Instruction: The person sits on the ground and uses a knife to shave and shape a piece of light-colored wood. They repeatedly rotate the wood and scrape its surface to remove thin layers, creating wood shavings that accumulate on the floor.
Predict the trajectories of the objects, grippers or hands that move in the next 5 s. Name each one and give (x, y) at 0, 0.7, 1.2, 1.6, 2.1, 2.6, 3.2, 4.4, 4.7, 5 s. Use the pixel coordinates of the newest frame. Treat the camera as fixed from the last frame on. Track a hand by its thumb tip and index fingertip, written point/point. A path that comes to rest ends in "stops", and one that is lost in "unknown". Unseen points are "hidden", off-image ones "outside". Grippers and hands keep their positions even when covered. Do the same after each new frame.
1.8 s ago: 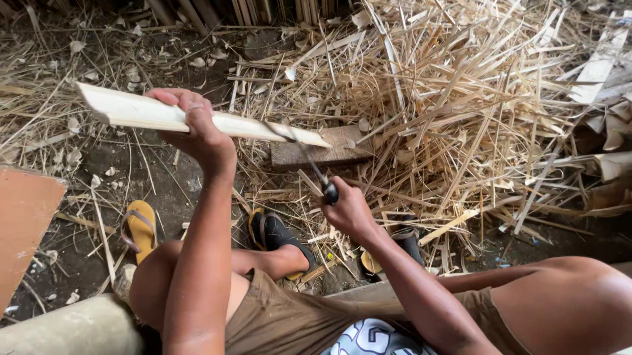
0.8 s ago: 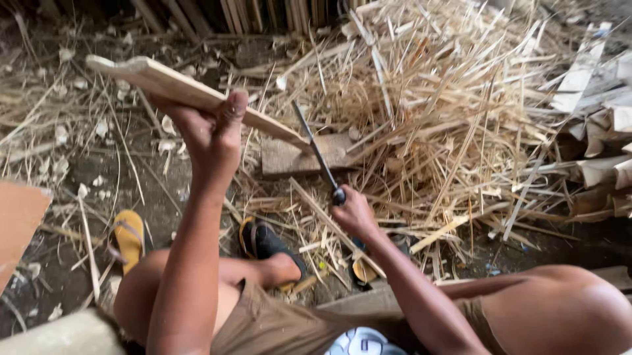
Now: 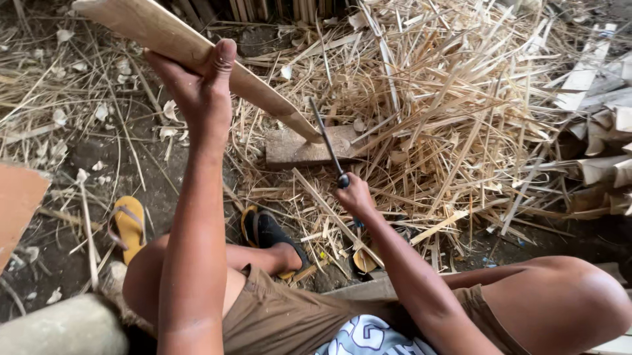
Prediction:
long knife with black and blue handle: (330, 148) (338, 151) (338, 110) (375, 41) (335, 98) (335, 141) (436, 112) (468, 242) (481, 205) (499, 117)
smooth pale bamboo slat: (217, 67) (216, 84) (196, 76) (195, 74) (206, 67) (212, 61) (322, 106) outside stops
heap of wood shavings: (444, 94) (444, 94) (444, 94) (444, 94) (444, 94) (444, 94) (444, 94) (444, 94) (547, 57) (540, 3)
left hand: (226, 51)/(150, 33) (242, 77)/(229, 62) (221, 58)/(215, 51) (218, 67)/(214, 57) (235, 59)/(231, 47) (241, 62)/(227, 48) (325, 145)/(309, 103) (395, 123)/(362, 103) (431, 118)/(390, 102) (462, 54)/(422, 27)
right hand: (342, 196)/(341, 194) (344, 192)/(351, 183) (329, 153)/(332, 151) (354, 83)/(365, 94) (337, 151)/(341, 154) (338, 189)/(341, 184) (444, 165)/(456, 161) (440, 269)/(443, 273) (450, 234)/(453, 239) (464, 154)/(466, 158)

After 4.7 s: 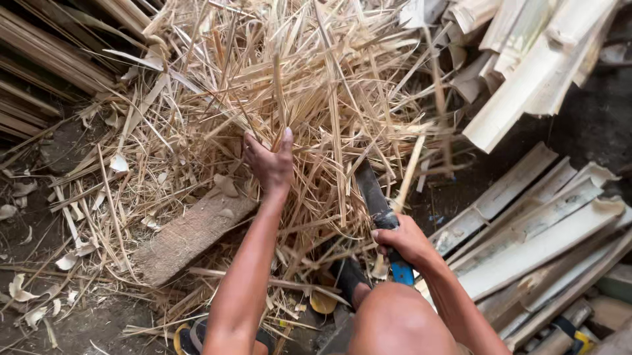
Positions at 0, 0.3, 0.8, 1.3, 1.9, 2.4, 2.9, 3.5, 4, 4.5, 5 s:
long knife with black and blue handle: (377, 205) (335, 118) (346, 87) (263, 218) (363, 177) (255, 214) (156, 322) (156, 322) (156, 322) (317, 161) (343, 172)
mottled bamboo slat with a node: (538, 251) (538, 251) (538, 251) (538, 251) (538, 251) (538, 251) (318, 166) (250, 176) (224, 202) outside outside
heap of wood shavings: (301, 104) (253, 37) (260, 57) (236, 166) stops
left hand: (289, 128)/(241, 131) (273, 45)/(214, 35) (261, 88)/(196, 71) (177, 254)/(170, 242) (252, 250)/(208, 252) (311, 227)/(301, 199) (295, 265)/(294, 237) (185, 268)/(215, 258) (217, 333)/(198, 277) outside outside
right hand: (373, 231)/(379, 231) (336, 154)/(343, 152) (354, 130)/(362, 132) (302, 245)/(306, 236) (375, 194)/(386, 192) (306, 214)/(307, 205) (323, 204)/(334, 191) (245, 229)/(241, 218) (242, 200)/(238, 201) (330, 181)/(342, 166) (349, 191)/(363, 184)

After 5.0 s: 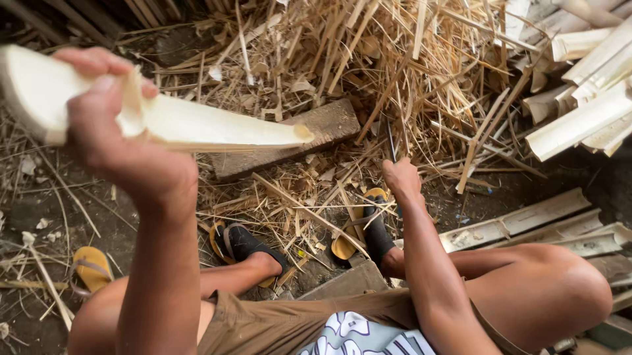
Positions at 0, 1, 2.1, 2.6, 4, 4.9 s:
long knife with black and blue handle: (391, 146) (256, 77) (222, 110) (245, 94) (273, 137) (292, 146)
mottled bamboo slat with a node: (173, 120) outside outside (42, 322) outside outside
left hand: (107, 90)/(109, 68) (112, 1)/outside (157, 142)/(126, 145) (155, 162)/(123, 161) (94, 133)/(30, 111) (39, 136)/outside
right hand: (387, 169)/(400, 169) (272, 139)/(283, 133) (279, 199)/(286, 183) (281, 202)/(292, 191) (291, 162)/(291, 152) (307, 173)/(312, 162)

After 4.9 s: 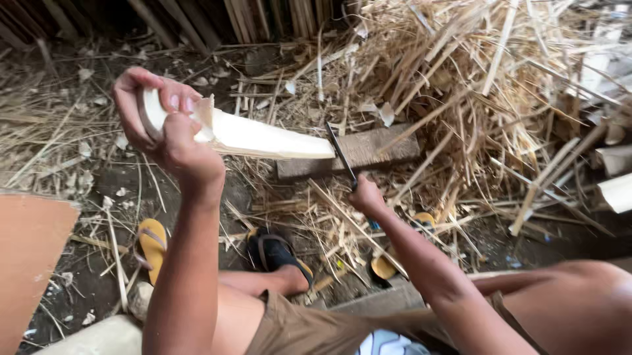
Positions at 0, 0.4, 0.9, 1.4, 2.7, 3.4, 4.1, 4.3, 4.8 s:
long knife with black and blue handle: (345, 163) (329, 115) (322, 119) (320, 138) (340, 165) (336, 128) (388, 153) (369, 169) (327, 145)
mottled bamboo slat with a node: (237, 134) (295, 165) (312, 171) (279, 153) (229, 136) (239, 120) (252, 134) (256, 143) (263, 159)
left hand: (180, 112)/(160, 83) (276, 181)/(256, 155) (302, 187)/(281, 165) (251, 154)/(228, 135) (173, 108)/(157, 90) (198, 77)/(182, 72) (193, 115)/(212, 86) (197, 123)/(226, 106) (232, 148)/(252, 157)
right hand: (353, 190)/(359, 181) (349, 200)/(359, 190) (339, 197)/(353, 190) (340, 184)/(341, 179) (348, 187)/(353, 181) (346, 176)/(352, 172) (384, 198)/(390, 190) (377, 202)/(381, 199) (343, 204)/(353, 205)

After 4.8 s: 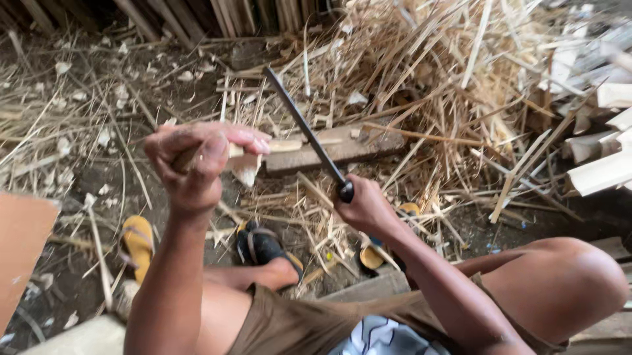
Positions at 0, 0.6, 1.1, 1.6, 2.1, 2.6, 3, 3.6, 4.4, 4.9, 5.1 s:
long knife with black and blue handle: (314, 141) (331, 175) (265, 141) (323, 161) (331, 165) (298, 161) (343, 157) (295, 135) (399, 161) (375, 164) (355, 158)
mottled bamboo slat with a node: (252, 150) (262, 148) (232, 135) (217, 137) (227, 119) (226, 112) (224, 105) (237, 99) (226, 81) (228, 78) (216, 85)
left hand: (221, 138)/(241, 148) (206, 134)/(226, 143) (143, 121)/(175, 136) (120, 108)/(159, 126) (219, 102)/(166, 74) (210, 102)/(149, 70) (214, 98)/(152, 73) (243, 92)/(177, 65) (244, 82)/(207, 33) (215, 39)/(224, 32) (205, 43)/(221, 50)
right hand: (330, 198)/(340, 199) (338, 194)/(339, 193) (308, 203)/(316, 196) (328, 185)/(334, 180) (345, 209)/(344, 210) (325, 204)/(330, 200) (353, 195)/(356, 198) (324, 198)/(331, 197) (394, 189)/(393, 191) (365, 195)/(375, 192) (361, 194)/(368, 187)

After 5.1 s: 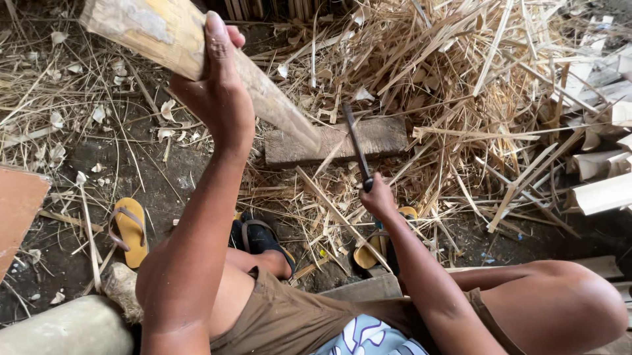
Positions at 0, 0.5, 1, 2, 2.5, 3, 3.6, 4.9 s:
long knife with black and blue handle: (358, 153) (352, 166) (340, 146) (405, 58) (331, 96) (334, 145) (341, 166) (343, 161)
mottled bamboo slat with a node: (225, 69) (194, 88) (215, 99) (205, 105) (201, 107) (211, 107) stops
left hand: (216, 24)/(232, 32) (184, 47)/(188, 44) (230, 83)/(218, 64) (223, 87)/(217, 78) (229, 89)/(220, 79) (241, 91)/(232, 79) (246, 89)/(236, 78) (247, 88)/(235, 76)
right hand: (363, 189)/(370, 183) (357, 201)/(363, 194) (343, 187)/(350, 181) (374, 96)/(375, 106) (339, 152)/(339, 150) (344, 188)/(342, 183) (347, 197)/(348, 196) (348, 202)/(349, 202)

